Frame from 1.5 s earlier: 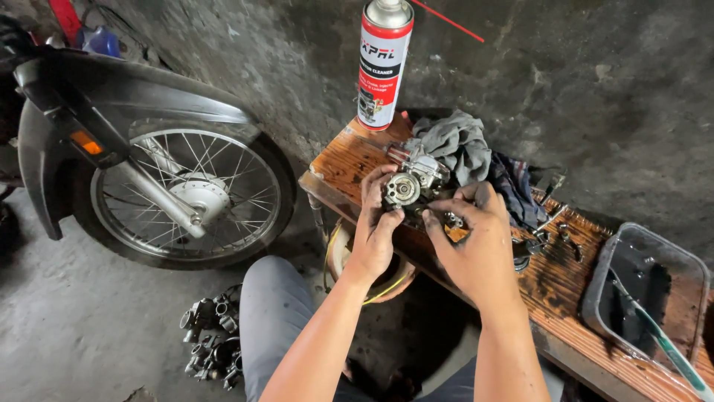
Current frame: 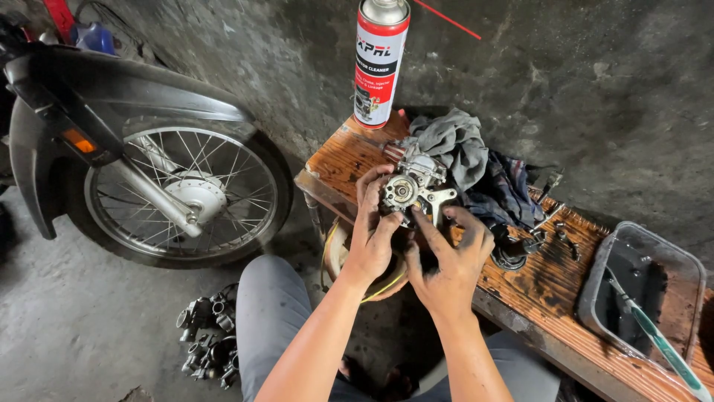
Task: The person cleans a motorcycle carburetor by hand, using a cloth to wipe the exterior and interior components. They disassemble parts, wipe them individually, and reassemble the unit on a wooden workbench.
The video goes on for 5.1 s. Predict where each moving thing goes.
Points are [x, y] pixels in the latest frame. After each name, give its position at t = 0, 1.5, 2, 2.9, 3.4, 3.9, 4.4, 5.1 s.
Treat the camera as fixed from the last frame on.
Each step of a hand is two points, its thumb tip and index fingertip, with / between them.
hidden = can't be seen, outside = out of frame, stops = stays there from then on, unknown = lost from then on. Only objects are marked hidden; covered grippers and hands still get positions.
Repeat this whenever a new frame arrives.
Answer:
left hand: [400, 213]/[401, 182] [400, 217]/[401, 180] [402, 215]/[401, 180] [414, 210]/[401, 179] [413, 211]/[401, 180] [415, 210]/[406, 183] [417, 211]/[404, 182] [417, 218]/[404, 185]
right hand: [414, 237]/[410, 209] [403, 265]/[414, 214] [399, 264]/[413, 215] [419, 263]/[424, 217] [419, 263]/[425, 221] [420, 263]/[427, 220] [416, 262]/[428, 217] [420, 262]/[427, 223]

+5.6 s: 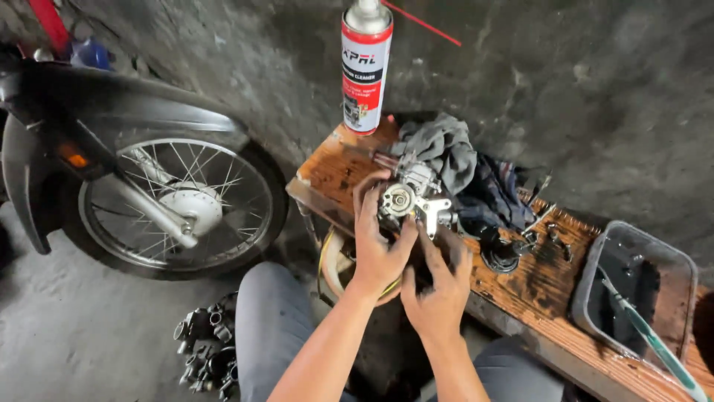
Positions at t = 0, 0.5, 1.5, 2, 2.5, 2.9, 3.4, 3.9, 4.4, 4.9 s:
left hand: [412, 223]/[396, 184] [415, 222]/[393, 180] [414, 217]/[394, 179] [416, 216]/[397, 180] [416, 220]/[394, 181] [412, 219]/[393, 181] [413, 219]/[393, 180] [410, 216]/[390, 178] [411, 216]/[391, 176] [412, 210]/[388, 171]
right hand: [410, 270]/[420, 228] [423, 262]/[433, 230] [422, 273]/[431, 232] stops

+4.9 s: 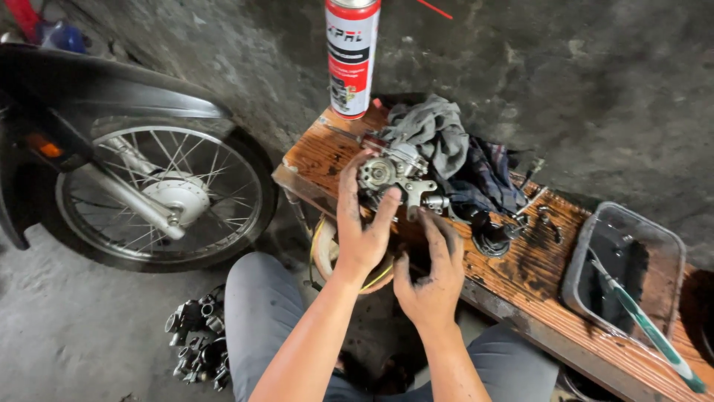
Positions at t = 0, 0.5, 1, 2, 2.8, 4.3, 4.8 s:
grey rag: [431, 130] [431, 130] [431, 130] [431, 130] [431, 130] [427, 127] [457, 99]
dark blue plaid cloth: [486, 179] [486, 179] [486, 179] [506, 118] [482, 136] stops
left hand: [397, 193]/[372, 154] [403, 182]/[371, 147] [516, 221]/[554, 198] [463, 103]/[479, 88] [475, 158]/[469, 161] [369, 118]/[372, 114] [367, 124]/[374, 119]
right hand: [405, 255]/[421, 215] [419, 248]/[430, 217] [507, 284]/[510, 266] [511, 278]/[515, 256] [514, 277]/[518, 258] [454, 117]/[443, 100] [491, 83]/[501, 65]

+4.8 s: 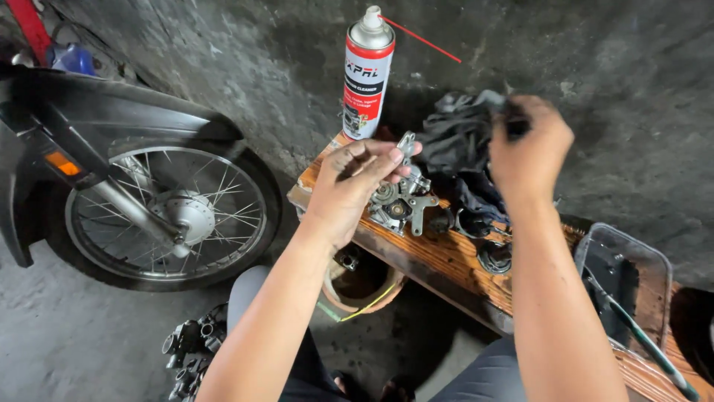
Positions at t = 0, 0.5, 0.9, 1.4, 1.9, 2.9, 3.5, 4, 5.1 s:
grey rag: [463, 132] [547, 167] [563, 187] [575, 181] [563, 184] [560, 192] [553, 194] [553, 193] [544, 206]
small silver metal cover: [406, 146] [553, 145] [569, 178] [561, 173] [556, 174] [551, 181] [538, 177] [539, 175] [532, 177]
left hand: [401, 155]/[404, 151] [548, 157]/[541, 150] [562, 188]/[558, 179] [554, 180]/[560, 172] [554, 186]/[551, 180] [549, 188]/[550, 183] [536, 187]/[532, 178] [530, 184]/[528, 175] [536, 188]/[531, 173]
right hand: [498, 120]/[507, 106] [569, 173]/[568, 175] [584, 167]/[587, 169] [565, 177]/[579, 166] [585, 166]/[582, 166] [563, 172]/[570, 177] [570, 177]/[577, 184] [585, 170]/[592, 165] [545, 187]/[547, 189]

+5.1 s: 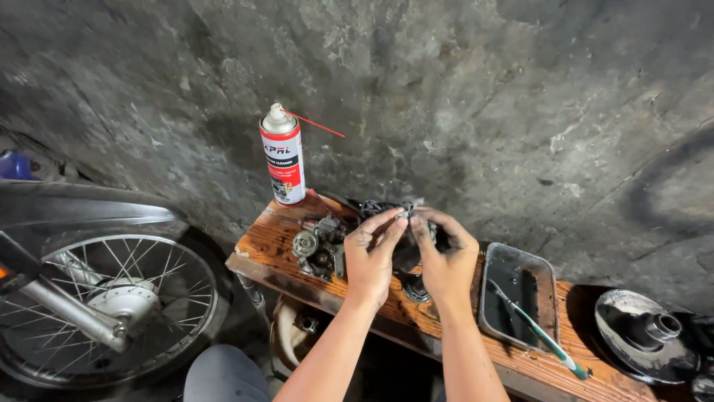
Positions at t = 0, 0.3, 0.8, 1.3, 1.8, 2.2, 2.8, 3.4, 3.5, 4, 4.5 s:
grey rag: [412, 234] [414, 236] [409, 238] [409, 248] [409, 249] [411, 245] [407, 251] [416, 249] [412, 247] stops
left hand: [407, 221]/[403, 210] [401, 223]/[398, 213] [400, 225]/[395, 215] [404, 229]/[396, 211] stops
right hand: [412, 220]/[415, 220] [425, 214]/[435, 205] [416, 224]/[415, 219] [411, 235]/[418, 230] [420, 236]/[423, 232] [412, 233]/[414, 228] [413, 232]/[413, 230] [433, 222]/[434, 224] [426, 224]/[428, 227] [411, 227]/[413, 228] [413, 224]/[415, 225]

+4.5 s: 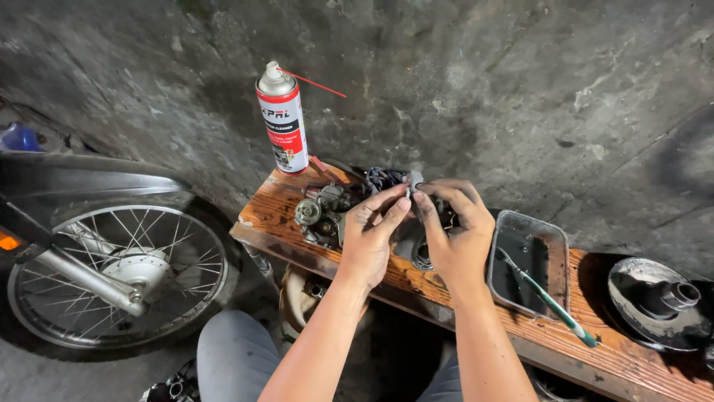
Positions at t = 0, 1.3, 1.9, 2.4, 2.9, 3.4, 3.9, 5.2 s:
grey rag: [415, 214] [413, 222] [410, 209] [421, 214] [414, 223] [417, 219] [405, 220] [408, 227]
small silver metal cover: [408, 192] [406, 192] [403, 190] [401, 191] [409, 199] [411, 196] [395, 197] [398, 197]
left hand: [408, 203]/[404, 188] [409, 202]/[403, 187] [404, 197]/[397, 182] [401, 199]/[398, 182] [422, 209]/[404, 180] [403, 207]/[400, 190] [397, 204]/[384, 187] [400, 206]/[390, 197]
right hand: [419, 193]/[421, 193] [420, 191]/[415, 184] [413, 203]/[408, 200] [429, 191]/[441, 171] [426, 205]/[428, 193] [436, 190]/[433, 184] [410, 192]/[407, 191] [420, 191]/[414, 191]

